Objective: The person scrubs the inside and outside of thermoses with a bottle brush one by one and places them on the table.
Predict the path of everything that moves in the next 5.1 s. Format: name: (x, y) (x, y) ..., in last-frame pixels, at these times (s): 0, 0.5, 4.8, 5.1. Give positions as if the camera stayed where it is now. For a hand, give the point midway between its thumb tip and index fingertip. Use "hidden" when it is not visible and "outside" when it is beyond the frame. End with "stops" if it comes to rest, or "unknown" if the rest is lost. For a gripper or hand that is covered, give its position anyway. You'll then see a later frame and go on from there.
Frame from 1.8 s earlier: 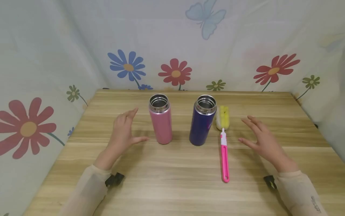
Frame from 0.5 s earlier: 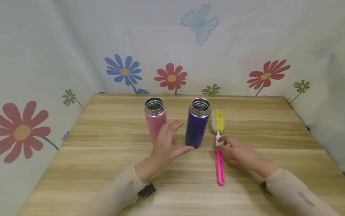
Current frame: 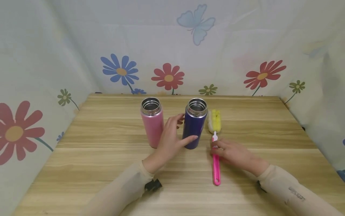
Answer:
dark blue thermos: (194, 125) (194, 125) (193, 147) (193, 145)
left hand: (186, 125) (189, 119) (190, 141) (190, 142)

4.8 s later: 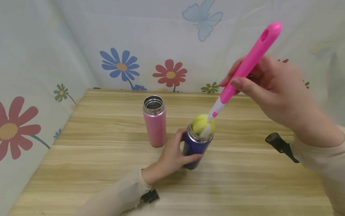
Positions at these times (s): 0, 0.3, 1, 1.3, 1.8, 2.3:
bottle brush with pink handle and yellow sponge: hidden hidden (206, 122) (211, 113) (213, 109) (206, 121)

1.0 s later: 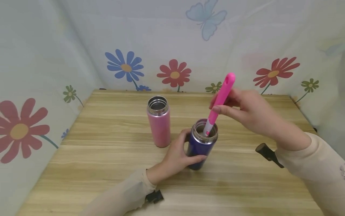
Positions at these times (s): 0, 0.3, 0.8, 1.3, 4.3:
bottle brush with pink handle and yellow sponge: (211, 122) (216, 113) (218, 109) (211, 121) hidden
right hand: (208, 108) (215, 97) (220, 93) (208, 111) unknown

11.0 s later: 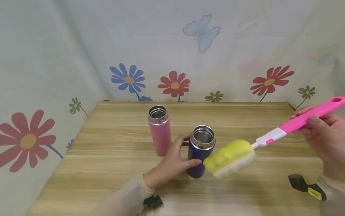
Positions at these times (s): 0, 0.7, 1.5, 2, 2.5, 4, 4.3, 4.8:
bottle brush with pink handle and yellow sponge: hidden (259, 136) (241, 145) (237, 151) (238, 151) (259, 140) (258, 139) (244, 146)
left hand: (194, 146) (198, 134) stops

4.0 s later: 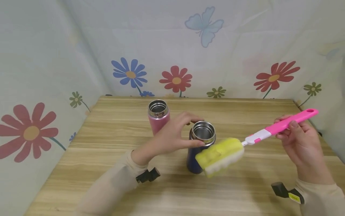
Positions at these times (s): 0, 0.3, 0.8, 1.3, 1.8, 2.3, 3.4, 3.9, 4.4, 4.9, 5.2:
bottle brush with pink handle and yellow sponge: (260, 136) (259, 135) (244, 142) (235, 148) (233, 150) (232, 151) (239, 149) (247, 144) (253, 141) (258, 139) (257, 138)
right hand: (278, 119) (276, 119) (261, 124) (247, 130) (242, 133) (241, 133) (249, 131) (263, 124) (270, 122) (278, 120) (277, 119)

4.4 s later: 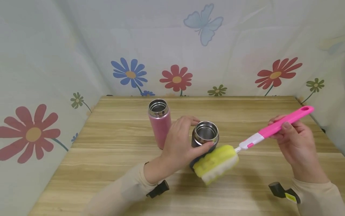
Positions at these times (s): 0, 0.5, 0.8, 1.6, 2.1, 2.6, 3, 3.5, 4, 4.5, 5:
dark blue thermos: (203, 146) (202, 147) (202, 146) (200, 146) (200, 146) (200, 146) (200, 146) (200, 146) (200, 146) (200, 146) (201, 136)
bottle brush with pink handle and yellow sponge: (254, 140) (260, 137) (258, 137) (238, 145) (230, 149) (229, 150) (230, 151) (239, 149) (248, 148) stops
left hand: (202, 132) (201, 132) (201, 131) (200, 132) (199, 132) (199, 130) (199, 132) (195, 137) (194, 145) (195, 145) (197, 135)
right hand: (272, 120) (280, 118) (278, 117) (253, 126) (241, 130) (238, 132) (239, 133) (248, 130) (258, 128) stops

